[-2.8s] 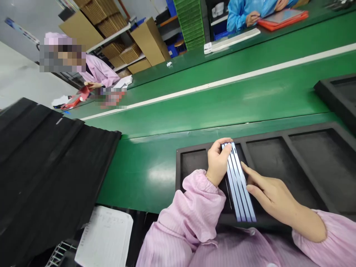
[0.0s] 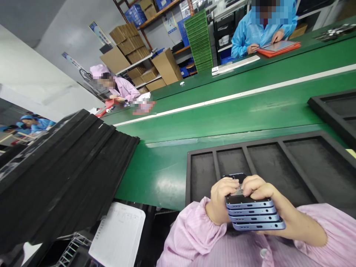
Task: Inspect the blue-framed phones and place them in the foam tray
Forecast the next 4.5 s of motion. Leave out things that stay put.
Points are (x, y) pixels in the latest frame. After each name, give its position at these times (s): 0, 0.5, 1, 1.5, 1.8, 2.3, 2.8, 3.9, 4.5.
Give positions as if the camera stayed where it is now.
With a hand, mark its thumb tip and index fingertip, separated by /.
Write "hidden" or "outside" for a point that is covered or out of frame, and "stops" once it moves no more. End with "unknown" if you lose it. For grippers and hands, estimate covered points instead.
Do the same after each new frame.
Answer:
blue-framed phone: (254, 218) (257, 221) (260, 227) (259, 222) (253, 219) (265, 223) (237, 175) (235, 175) (234, 179)
blue-framed phone: (259, 226) (260, 229) (264, 235) (263, 230) (257, 227) (268, 232) (233, 178) (229, 176) (229, 179)
blue-framed phone: (252, 211) (254, 214) (257, 219) (256, 214) (251, 211) (263, 216) (241, 174) (240, 173) (239, 178)
blue-framed phone: (247, 198) (248, 200) (249, 204) (249, 201) (245, 196) (255, 190) (244, 172) (245, 172) (245, 177)
right hand: (260, 230)/(255, 201) (261, 234)/(256, 204) (263, 236)/(258, 208) (259, 230)/(256, 204) (261, 234)/(253, 203) outside/(268, 205) (230, 145)/(227, 141) (234, 152)/(227, 148) (231, 155)/(227, 151)

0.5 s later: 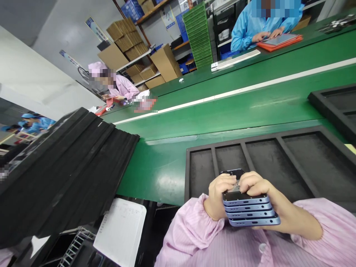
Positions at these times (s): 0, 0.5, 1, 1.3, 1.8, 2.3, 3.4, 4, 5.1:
blue-framed phone: (251, 214) (254, 219) (254, 215) (248, 212) (259, 216) (234, 171) (232, 170) (232, 174) (231, 173)
blue-framed phone: (254, 222) (258, 228) (257, 223) (251, 219) (262, 224) (230, 173) (226, 171) stops
blue-framed phone: (249, 208) (252, 213) (251, 208) (246, 205) (257, 209) (238, 169) (237, 169) (237, 173) (236, 172)
blue-framed phone: (244, 194) (245, 198) (244, 195) (241, 191) (250, 185) (242, 167) (242, 168) (243, 172) (241, 172)
right hand: (255, 226)/(250, 198) (257, 228)/(252, 202) (253, 222)/(251, 198) (255, 226)/(248, 197) outside/(263, 199) (228, 141)/(225, 137) (232, 148)/(225, 145) (229, 151)/(225, 148) (229, 153)/(225, 147)

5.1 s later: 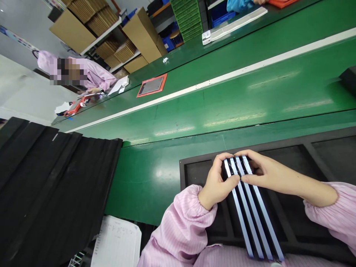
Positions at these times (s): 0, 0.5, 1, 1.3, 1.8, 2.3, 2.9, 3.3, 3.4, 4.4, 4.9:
blue-framed phone: (247, 208) (248, 208) (249, 207) (247, 205) (247, 203) (271, 204) outside outside outside outside hidden
blue-framed phone: (239, 209) (239, 208) (240, 207) (239, 207) (240, 208) (261, 210) hidden hidden hidden outside outside
blue-framed phone: (254, 208) (255, 208) (256, 207) (255, 207) (256, 208) (280, 210) hidden hidden hidden hidden outside
blue-framed phone: (263, 208) (264, 207) (265, 207) (264, 204) (263, 202) (283, 202) hidden hidden hidden hidden (297, 245)
left hand: (239, 177)/(232, 158) (240, 180)/(231, 155) (242, 192)/(233, 150) (246, 188)/(230, 150) (243, 199)/(232, 202) (264, 235)/(242, 209) outside outside outside outside/(283, 228) outside
right hand: (241, 175)/(232, 159) (243, 177)/(233, 157) (248, 185)/(233, 154) (243, 185)/(231, 153) (245, 182)/(240, 146) (247, 184)/(245, 147) unknown

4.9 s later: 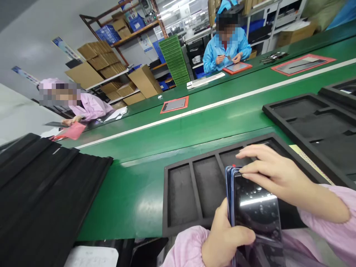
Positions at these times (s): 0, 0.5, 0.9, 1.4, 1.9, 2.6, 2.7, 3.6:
blue-framed phone: (258, 219) (242, 217) (239, 212) (253, 170) (229, 157) stops
blue-framed phone: (277, 160) (258, 158) stops
blue-framed phone: (231, 197) (213, 180) (209, 183) (215, 201) (241, 217) (226, 216) (226, 214) (197, 168)
blue-framed phone: (228, 194) (213, 178) (209, 181) (215, 188) (222, 195) (204, 181) (202, 180) (211, 219)
left hand: (257, 240)/(250, 201) (226, 195)/(235, 189) (225, 196)/(228, 188) (213, 197)/(211, 189) (244, 231)/(240, 202) (214, 193)/(221, 189) (214, 193)/(221, 188) (212, 222)/(212, 209)
right hand: (251, 170)/(245, 173) (269, 234)/(249, 233) (236, 175)/(244, 179) (248, 157)/(255, 156) (229, 169)/(226, 170) (234, 201)/(237, 200) (228, 188)/(238, 193) (205, 162)/(203, 162)

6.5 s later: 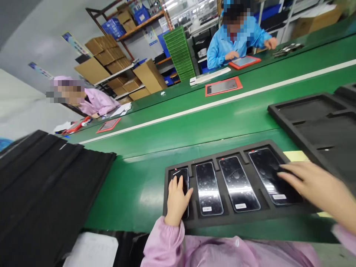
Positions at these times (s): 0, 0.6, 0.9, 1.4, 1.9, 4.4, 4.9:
blue-framed phone: (179, 191) (178, 194) (179, 188) (179, 188) (179, 188) (184, 199) (184, 204)
blue-framed phone: (209, 188) (209, 188) (206, 188) (206, 188) (198, 189) (212, 190) (216, 198)
blue-framed phone: (239, 183) (239, 183) (237, 182) (242, 180) (236, 183) (225, 173) (244, 190)
blue-framed phone: (272, 175) (273, 172) (273, 174) (273, 174) (273, 174) hidden (245, 154)
black foam tray: (234, 185) (234, 185) (234, 185) (234, 185) (234, 185) (205, 179) (222, 187)
left hand: (189, 190)/(180, 178) (171, 188)/(169, 178) (212, 186)/(204, 169) (212, 183)/(205, 165) (192, 181)/(182, 167) (161, 217)/(163, 206) (160, 217)/(162, 207)

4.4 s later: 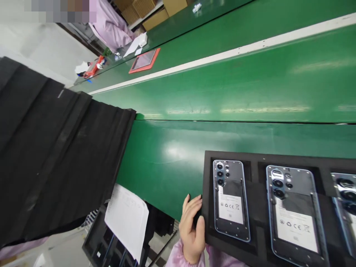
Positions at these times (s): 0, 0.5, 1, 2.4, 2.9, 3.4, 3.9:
blue-framed phone: (231, 200) (223, 197) (211, 188) (295, 236) (319, 238) outside hidden
blue-framed phone: (295, 217) (284, 216) (259, 199) (312, 233) (320, 247) outside outside
blue-framed phone: (346, 204) outside (325, 216) (327, 213) (332, 235) outside outside
blue-framed phone: hidden outside outside outside (353, 224) (319, 235) outside
black foam tray: (311, 215) (341, 231) (337, 228) hidden hidden hidden hidden
left hand: (199, 217)/(202, 205) (196, 214)/(200, 204) (196, 207)/(194, 196) (270, 203)/(264, 192) (298, 206)/(283, 191) outside/(299, 199) unknown

